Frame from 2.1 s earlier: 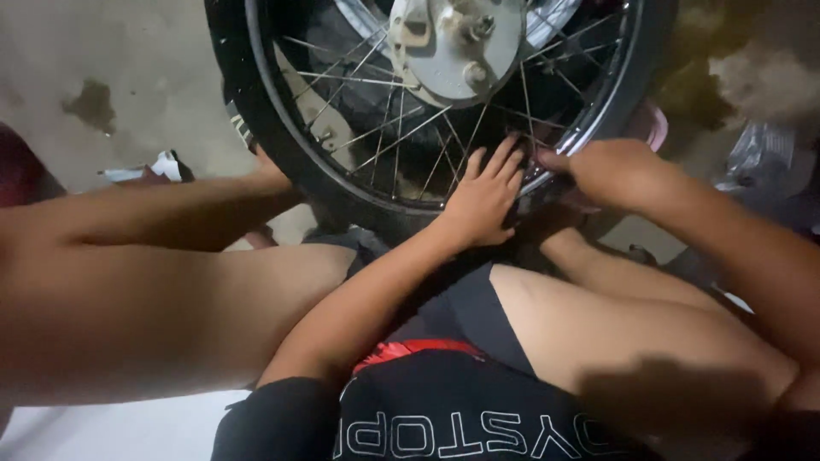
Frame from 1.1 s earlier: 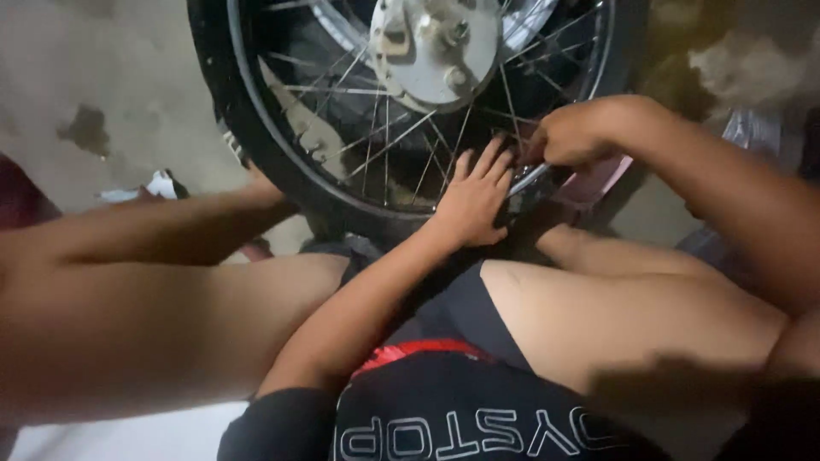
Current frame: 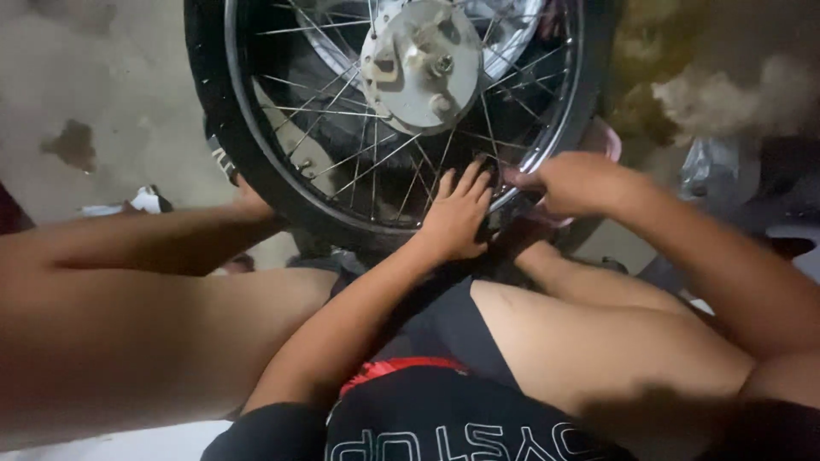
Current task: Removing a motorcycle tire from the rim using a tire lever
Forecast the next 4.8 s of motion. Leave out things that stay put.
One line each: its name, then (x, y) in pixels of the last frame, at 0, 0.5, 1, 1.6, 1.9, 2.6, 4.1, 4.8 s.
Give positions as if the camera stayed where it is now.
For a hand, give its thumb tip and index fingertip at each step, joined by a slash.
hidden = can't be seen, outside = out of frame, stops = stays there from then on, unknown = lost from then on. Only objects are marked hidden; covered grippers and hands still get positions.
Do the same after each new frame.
left hand: (490, 246)/(490, 189) (499, 245)/(495, 176) stops
right hand: (537, 209)/(515, 192) (527, 197)/(518, 180) (517, 185)/(515, 178) (538, 196)/(522, 179) (530, 192)/(512, 179) (520, 187)/(517, 181) stops

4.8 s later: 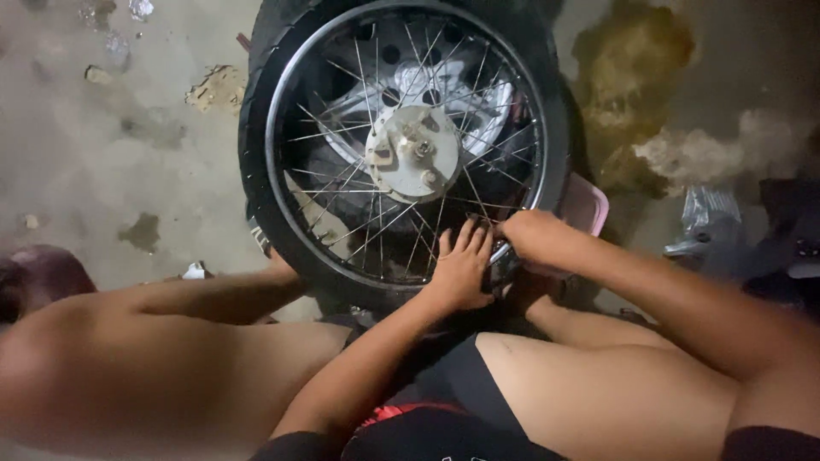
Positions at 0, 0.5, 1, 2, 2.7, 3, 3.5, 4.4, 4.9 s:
spoked motorcycle wheel with black tire: (413, 151) (413, 153) (413, 153) (411, 154) (415, 152) (413, 153) (409, 159) (407, 169) (413, 164)
small reddish-brown piece of sandpaper: (498, 230) (500, 230) (500, 229) (499, 230) (504, 232) (527, 230) (566, 255) (596, 237) (623, 222)
left hand: (493, 302)/(491, 232) (502, 297)/(491, 231) (504, 296)/(491, 231) (500, 298)/(491, 230) (501, 293)/(492, 230) (500, 293)/(490, 234) (492, 303)/(488, 243) (512, 278)/(500, 218) (512, 273)/(515, 211)
right hand: (513, 243)/(516, 244) (511, 238)/(515, 240) (513, 249)/(504, 245) (513, 246)/(504, 246) (524, 245)/(511, 247) (540, 226)/(535, 226) (575, 253)/(580, 248) (582, 233)/(586, 220) (616, 237)/(623, 215)

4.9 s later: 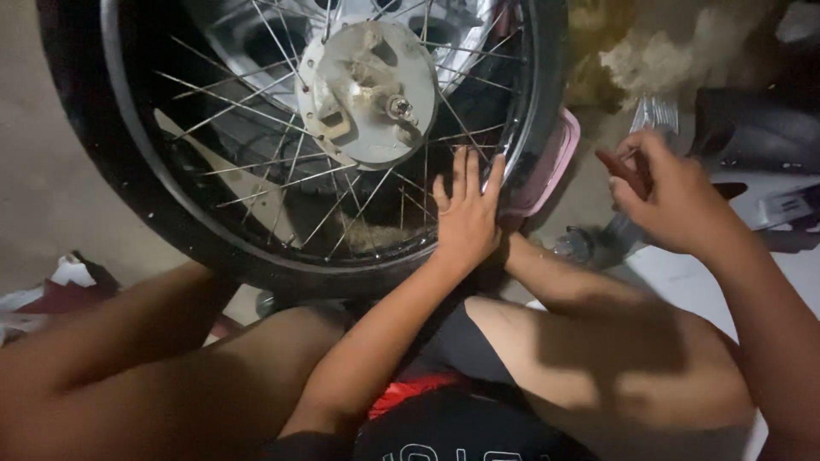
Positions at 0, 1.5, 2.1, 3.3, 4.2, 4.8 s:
small reddish-brown piece of sandpaper: (624, 170) (502, 156) (503, 156) (515, 175) (523, 192) (505, 153)
left hand: (491, 223)/(500, 155) (484, 235)/(491, 172) (488, 237)/(493, 173) (527, 191)/(516, 174) (532, 207)/(523, 181) (483, 229)/(487, 181)
right hand: (616, 189)/(624, 161) (512, 171)/(500, 155) (511, 168)/(507, 152) (527, 180)/(534, 154) (536, 192)/(527, 194) (533, 171)/(509, 157)

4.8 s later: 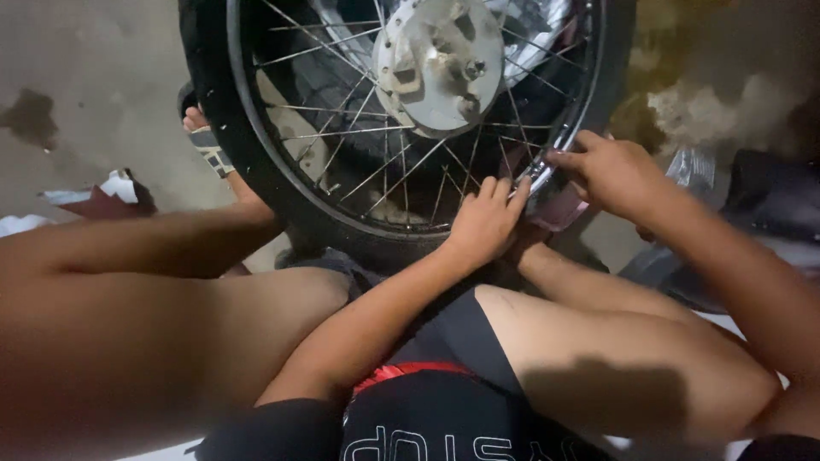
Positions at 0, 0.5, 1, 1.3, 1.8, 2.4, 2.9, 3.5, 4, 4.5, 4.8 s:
right hand: (573, 179)/(551, 162) (554, 176)/(546, 172) (553, 179)/(549, 172) (559, 180)/(566, 177) (554, 177)/(547, 175) (555, 175)/(547, 174) (563, 174)/(553, 173) (557, 178)/(556, 172) (576, 172)/(580, 179) (565, 164)/(569, 170) (579, 163)/(579, 173)

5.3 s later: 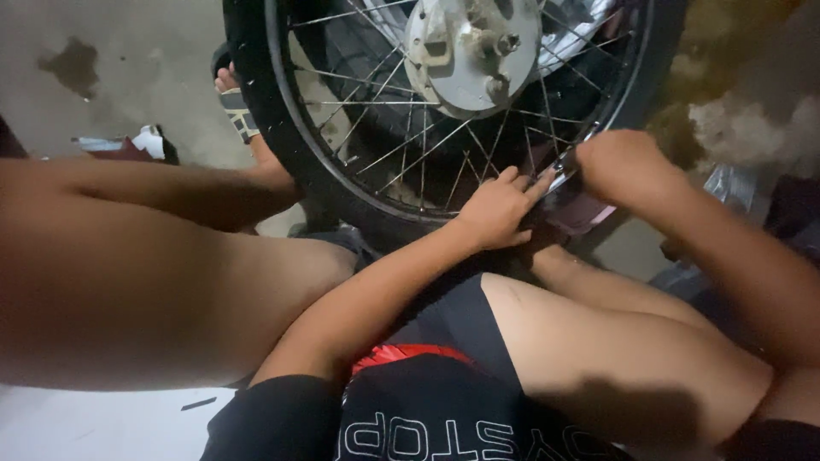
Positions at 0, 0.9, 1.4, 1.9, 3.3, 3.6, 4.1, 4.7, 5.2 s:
right hand: (595, 171)/(595, 171) (586, 170)/(581, 169) (587, 177)/(588, 178) (589, 166)/(591, 173) (578, 180)/(588, 180) (581, 181)/(588, 184) (580, 173)/(587, 178) (576, 175)/(583, 179) (585, 159)/(591, 157)

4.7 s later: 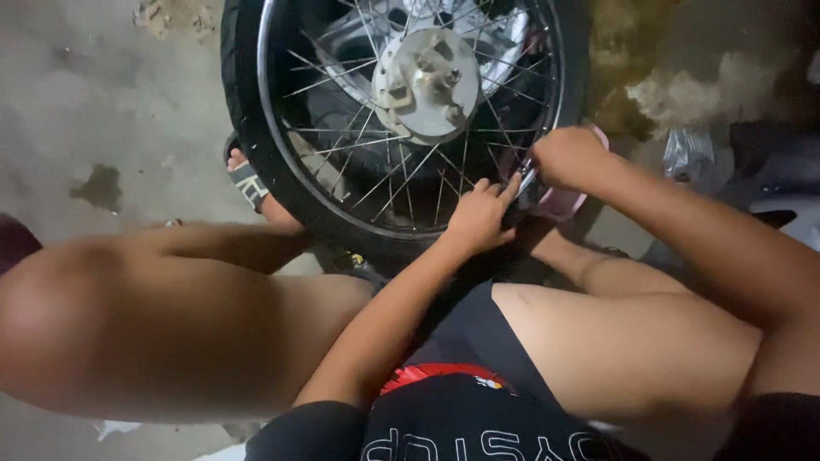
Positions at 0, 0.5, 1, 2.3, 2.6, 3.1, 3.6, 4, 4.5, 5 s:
right hand: (543, 166)/(550, 167) (547, 151)/(552, 149) (542, 156)/(550, 157) (528, 154)/(546, 156) (528, 162)/(547, 158) stops

